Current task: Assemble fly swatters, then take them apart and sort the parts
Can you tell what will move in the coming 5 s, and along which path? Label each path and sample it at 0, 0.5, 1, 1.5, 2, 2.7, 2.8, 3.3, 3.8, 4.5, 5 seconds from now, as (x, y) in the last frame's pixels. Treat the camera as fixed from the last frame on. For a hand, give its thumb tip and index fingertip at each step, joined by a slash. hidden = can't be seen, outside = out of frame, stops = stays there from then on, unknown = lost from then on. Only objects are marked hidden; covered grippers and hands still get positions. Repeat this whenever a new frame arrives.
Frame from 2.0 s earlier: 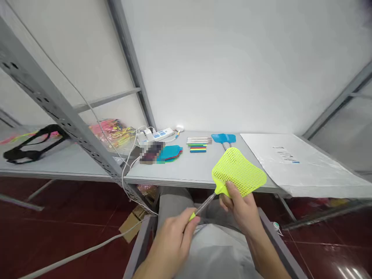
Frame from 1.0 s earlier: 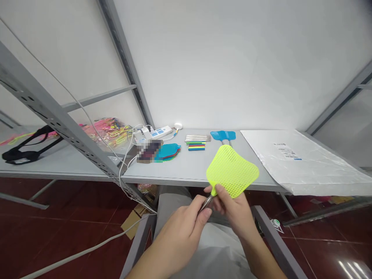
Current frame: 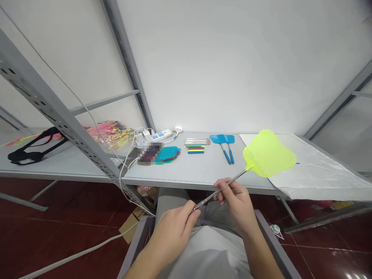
yellow-green telescopic fly swatter: (256, 163) (253, 163) (323, 167) (313, 162) (298, 183) (333, 174) (318, 174) (274, 174) (284, 177) (253, 161) (233, 174)
left hand: (195, 210)/(191, 223) (197, 208)/(195, 214) (188, 202)/(181, 207) (209, 248)/(219, 245) (155, 178)/(170, 180) (170, 174)/(179, 175) (181, 175)/(191, 176) (151, 170)/(161, 171) (167, 175)/(178, 175) (166, 172)/(175, 173) (173, 174)/(182, 175)
right hand: (221, 182)/(214, 188) (213, 188)/(207, 196) (282, 171)/(273, 177) (245, 175)/(237, 179) (242, 175)/(235, 179) (263, 169)/(256, 173) (249, 170)/(243, 174) (247, 169)/(242, 170) (259, 173)/(248, 168) (270, 171)/(259, 175) (235, 177)/(235, 190)

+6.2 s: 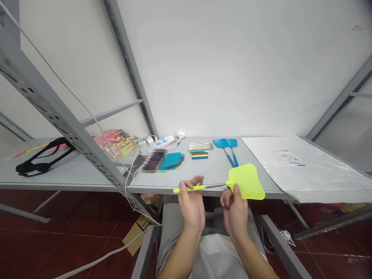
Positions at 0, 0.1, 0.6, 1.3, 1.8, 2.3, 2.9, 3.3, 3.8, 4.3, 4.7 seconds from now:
yellow-green telescopic fly swatter: (235, 183) (236, 181) (240, 176) (259, 149) (244, 144) (239, 146) stops
blue handle grip: (200, 158) (200, 158) (200, 158) (200, 158) (200, 158) (200, 158) (200, 158) (200, 158) (200, 158) (201, 162) (207, 170)
left hand: (182, 182)/(191, 188) (185, 182)/(194, 184) (185, 175)/(190, 176) (236, 173)/(239, 165) (228, 169)/(231, 164) (230, 173)/(234, 162) (231, 170)/(235, 161) (230, 170)/(235, 161) (213, 164)/(214, 155) (201, 165)/(200, 157) (202, 168)/(204, 167)
right hand: (237, 184)/(233, 196) (236, 184)/(231, 195) (245, 178)/(244, 192) (237, 169)/(234, 173) (243, 153)/(245, 152) (240, 153)/(240, 154) (239, 152)/(239, 153) (239, 152)/(239, 153) (233, 147)/(234, 149) (199, 148)/(199, 150) (202, 141)/(202, 144)

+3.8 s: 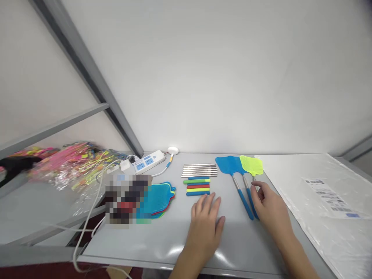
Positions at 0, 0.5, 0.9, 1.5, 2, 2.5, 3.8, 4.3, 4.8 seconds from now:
blue handle grip: (198, 194) (200, 201) (210, 215) (208, 216) (197, 213) (191, 227) (195, 226) (196, 231) (168, 243)
telescopic metal rod: hidden hidden hidden (197, 163) (207, 191) (209, 226) (212, 220) (211, 226) (169, 239)
left hand: (220, 218)/(222, 199) (201, 217)/(200, 201) (203, 219)/(205, 218) (204, 219)/(204, 222) (194, 217)/(197, 220) (190, 237)/(192, 232) (178, 227)/(173, 246) (177, 230)/(178, 251) (164, 249)/(164, 257)
right hand: (252, 188)/(251, 186) (199, 190)/(199, 189) (202, 167)/(202, 169) (202, 162)/(203, 163) (217, 194)/(216, 194) (218, 228)/(215, 227) (215, 222)/(222, 221) (213, 226)/(218, 233) (171, 239)/(177, 238)

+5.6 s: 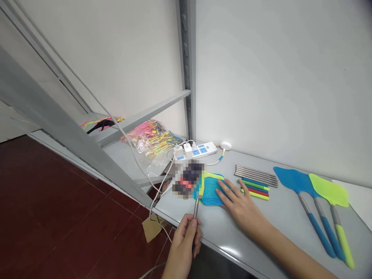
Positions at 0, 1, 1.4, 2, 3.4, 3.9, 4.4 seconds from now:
telescopic metal rod: (196, 209) (311, 232) (312, 233) (312, 235) (321, 245) (296, 248) outside
blue mesh swatter head: (214, 191) outside outside outside outside (270, 187) (238, 235)
left hand: (195, 219)/(200, 227) (295, 235)/(304, 228) (288, 231)/(299, 226) (289, 234)/(301, 227) (319, 253)/(318, 257) (292, 233)/(294, 233) outside/(279, 275)
right hand: (224, 203)/(215, 191) (365, 247)/(352, 248) outside/(365, 263) outside (338, 239)/(312, 234) (315, 258)/(296, 227) outside

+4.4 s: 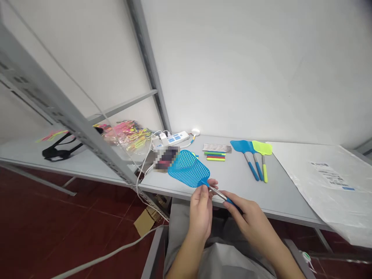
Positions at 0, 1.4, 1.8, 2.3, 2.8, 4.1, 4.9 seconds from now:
blue handle grip: (234, 205) hidden (297, 257) (314, 234) (321, 232) (324, 230) (334, 226)
telescopic metal rod: (219, 194) (210, 208) (210, 213) (187, 215) (200, 200) (196, 204) (229, 203)
blue mesh swatter head: (189, 169) (137, 186) (123, 188) (4, 234) (70, 192) (69, 203) (153, 193)
left hand: (203, 185)/(211, 182) (186, 203)/(198, 198) (202, 211)/(212, 216) (115, 207)/(131, 208) (192, 198)/(202, 198) (197, 201)/(208, 199) (178, 196)/(191, 196)
right hand: (225, 204)/(217, 192) (246, 226)/(241, 218) (239, 227)/(235, 225) (257, 222)/(256, 220) (262, 216)/(258, 212) (266, 217)/(262, 215) (275, 214)/(270, 208)

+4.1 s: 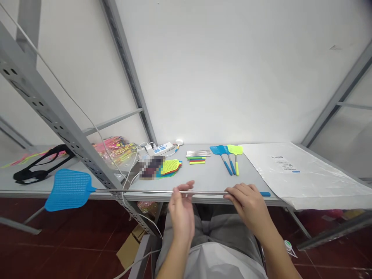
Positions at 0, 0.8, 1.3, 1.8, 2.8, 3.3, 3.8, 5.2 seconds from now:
yellow-green telescopic fly swatter: (235, 154) (235, 154) (235, 154) (235, 154) (235, 154) (236, 152) (226, 148) (232, 151)
blue fly swatter: (221, 156) (221, 156) (221, 156) (221, 156) (221, 156) (219, 153) (215, 146) (219, 143)
blue fly swatter: (228, 156) (228, 156) (228, 156) (228, 156) (228, 156) (226, 152) (221, 150) (222, 147)
blue handle grip: (262, 194) (271, 192) (254, 202) hidden hidden hidden hidden (236, 164)
telescopic metal rod: (174, 192) (202, 190) (200, 196) (191, 201) (254, 171) (254, 169) (240, 159) (237, 157)
blue mesh swatter head: (70, 190) (139, 188) (156, 191) (132, 197) (251, 151) (252, 155) (238, 150) (240, 150)
left hand: (175, 189)/(184, 188) (160, 187)/(171, 187) (164, 191)/(172, 177) (142, 195)/(152, 183) (234, 158)/(232, 161) (238, 157)/(236, 158) (227, 152)/(226, 156) (235, 155)/(232, 157)
right hand: (228, 195)/(227, 195) (238, 193)/(235, 191) (220, 202)/(217, 200) (219, 204)/(217, 205) (251, 174)/(254, 174) (253, 170)/(254, 168) (240, 158)/(240, 157) (238, 157)/(237, 158)

